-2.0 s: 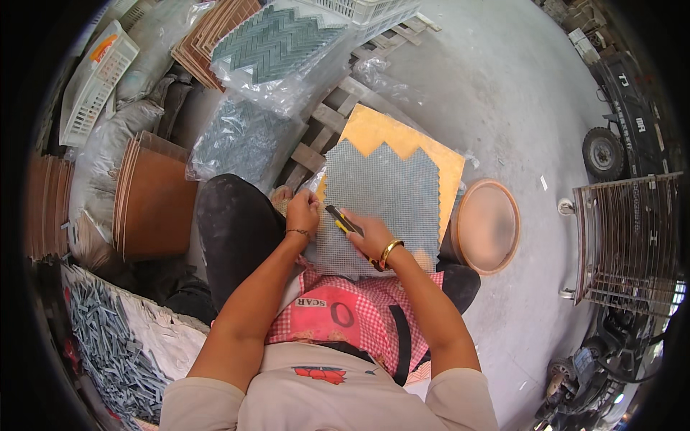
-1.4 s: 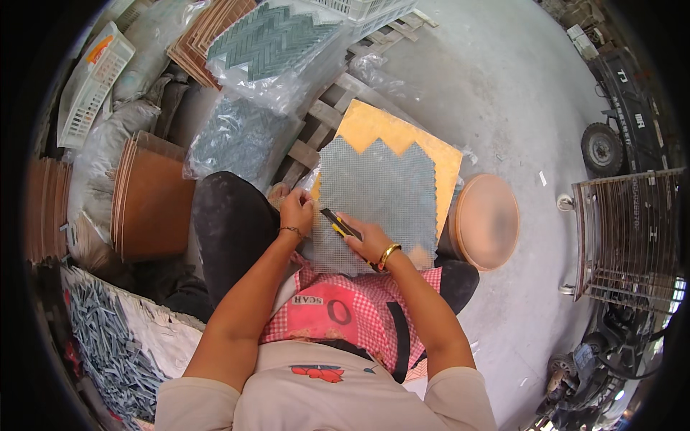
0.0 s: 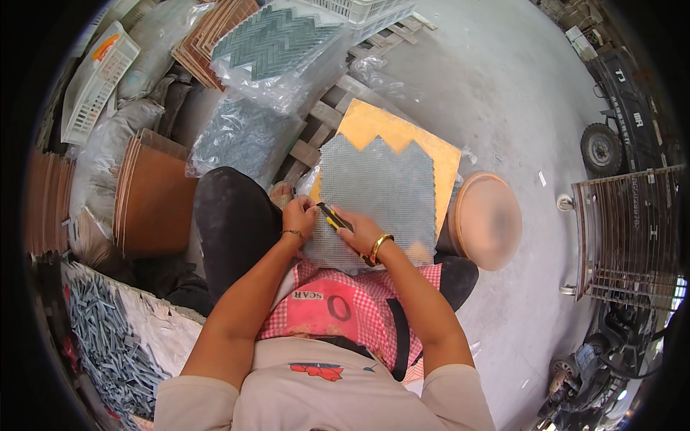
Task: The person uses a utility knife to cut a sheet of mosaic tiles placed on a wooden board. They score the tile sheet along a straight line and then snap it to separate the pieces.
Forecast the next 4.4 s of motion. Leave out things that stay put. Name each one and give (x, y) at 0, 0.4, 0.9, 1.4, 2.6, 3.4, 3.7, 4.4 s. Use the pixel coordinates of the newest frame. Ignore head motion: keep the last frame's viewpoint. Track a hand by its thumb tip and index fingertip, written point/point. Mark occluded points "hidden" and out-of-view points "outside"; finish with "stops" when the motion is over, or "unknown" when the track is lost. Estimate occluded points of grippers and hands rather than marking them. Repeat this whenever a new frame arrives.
yellow and black utility knife: (340, 221) (342, 230) (351, 224) (336, 227) (377, 224) (357, 195) (355, 201) (350, 211)
gray mesh-backed mosaic tile sheet: (375, 200) (377, 201) (377, 200) (377, 199) (379, 198) (406, 177) stops
left hand: (316, 209)/(312, 209) (316, 207)/(313, 206) (312, 220)/(314, 214) (315, 221)/(311, 219) (323, 222)/(319, 220) (338, 183)/(337, 181) stops
right hand: (342, 232)/(334, 207) (344, 238)/(336, 214) (353, 237)/(350, 210) (341, 238)/(332, 212) (376, 235)/(381, 206) (360, 203)/(356, 177) (356, 211)/(356, 185) (350, 219)/(352, 195)

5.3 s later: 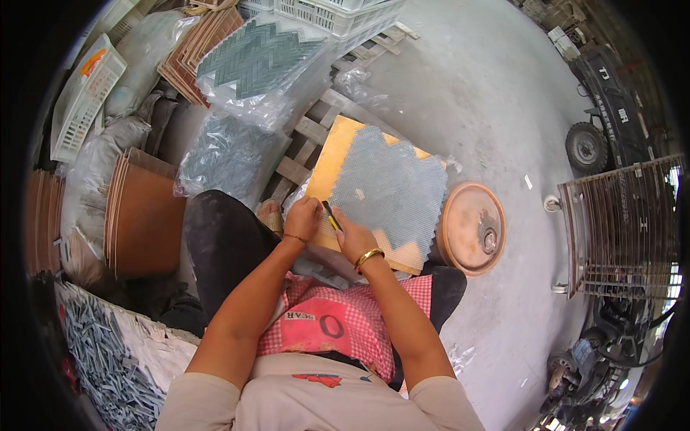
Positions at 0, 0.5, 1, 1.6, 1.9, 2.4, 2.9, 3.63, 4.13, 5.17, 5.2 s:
yellow and black utility knife: (335, 223) (336, 231) (347, 236) (404, 196) (415, 164) (435, 215) (337, 183) (342, 184) (343, 183) (383, 191) (389, 187)
gray mesh-backed mosaic tile sheet: (388, 194) (388, 193) (385, 191) (382, 184) (379, 187) (376, 214) (378, 213) (376, 216) stops
left hand: (319, 209)/(317, 209) (317, 209)/(316, 208) (312, 210)/(313, 209) (316, 217)/(313, 214) (318, 219)/(318, 213) (320, 171)/(321, 171) (322, 176)/(320, 174) (327, 185)/(323, 181) (320, 184)/(317, 182) (329, 185)/(326, 179) (331, 186)/(327, 180)
right hand: (338, 232)/(337, 207) (337, 237)/(338, 213) (347, 240)/(349, 216) (394, 205)/(412, 188) (411, 175)/(420, 163) (422, 224)/(434, 217) (339, 193)/(341, 169) (352, 190)/(339, 173) (356, 188)/(342, 176) (387, 199)/(379, 177) (389, 200)/(385, 177)

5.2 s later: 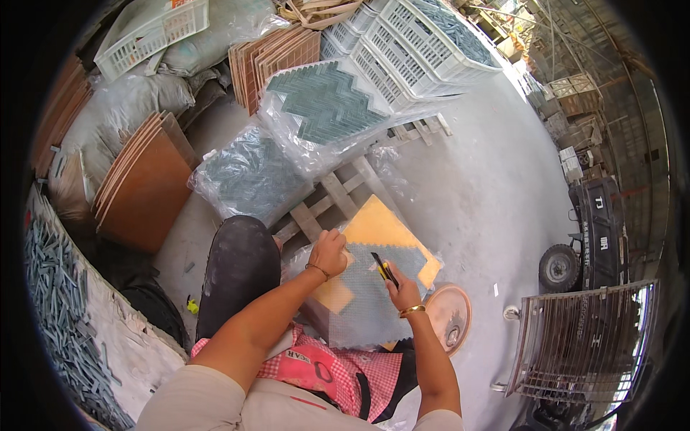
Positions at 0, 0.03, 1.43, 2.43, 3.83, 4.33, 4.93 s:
yellow and black utility knife: (387, 273) (393, 270) (344, 282) (394, 298) (360, 272) (361, 281) (366, 298)
left hand: (343, 250)/(343, 245) (344, 252)/(344, 246) (340, 255)/(342, 254) (331, 271)/(328, 263) (347, 256)/(347, 256) stops
right hand: (387, 280)/(389, 260) (389, 281)/(392, 261) (341, 293)/(354, 277) (385, 301)/(398, 294) (362, 281)/(366, 263) (365, 293)/(369, 276) (368, 309)/(374, 289)

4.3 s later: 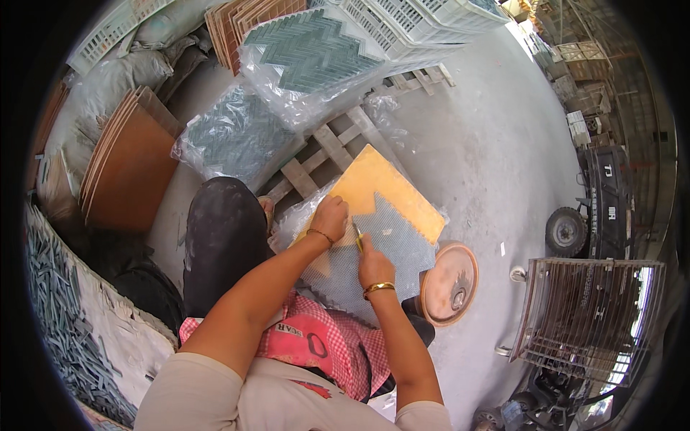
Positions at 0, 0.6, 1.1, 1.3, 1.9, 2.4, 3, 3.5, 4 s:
yellow and black utility knife: (359, 241) (365, 260) (364, 261) (358, 259) (352, 264) (345, 267) (327, 270) (320, 269) (358, 270)
left hand: (344, 217)/(344, 217) (346, 217)/(348, 216) (346, 239)/(345, 237) (344, 236)/(343, 236) (346, 238)/(344, 236) (345, 237)/(344, 235) (342, 234)/(341, 232) (341, 232)/(341, 229) (318, 244)/(316, 238)
right hand: (363, 255)/(367, 236) (367, 273)/(374, 251) (360, 273)/(371, 251) (355, 271)/(364, 250) (349, 269)/(358, 254) (341, 272)/(349, 258) (324, 272)/(335, 258) (316, 272)/(327, 258) (354, 278)/(364, 262)

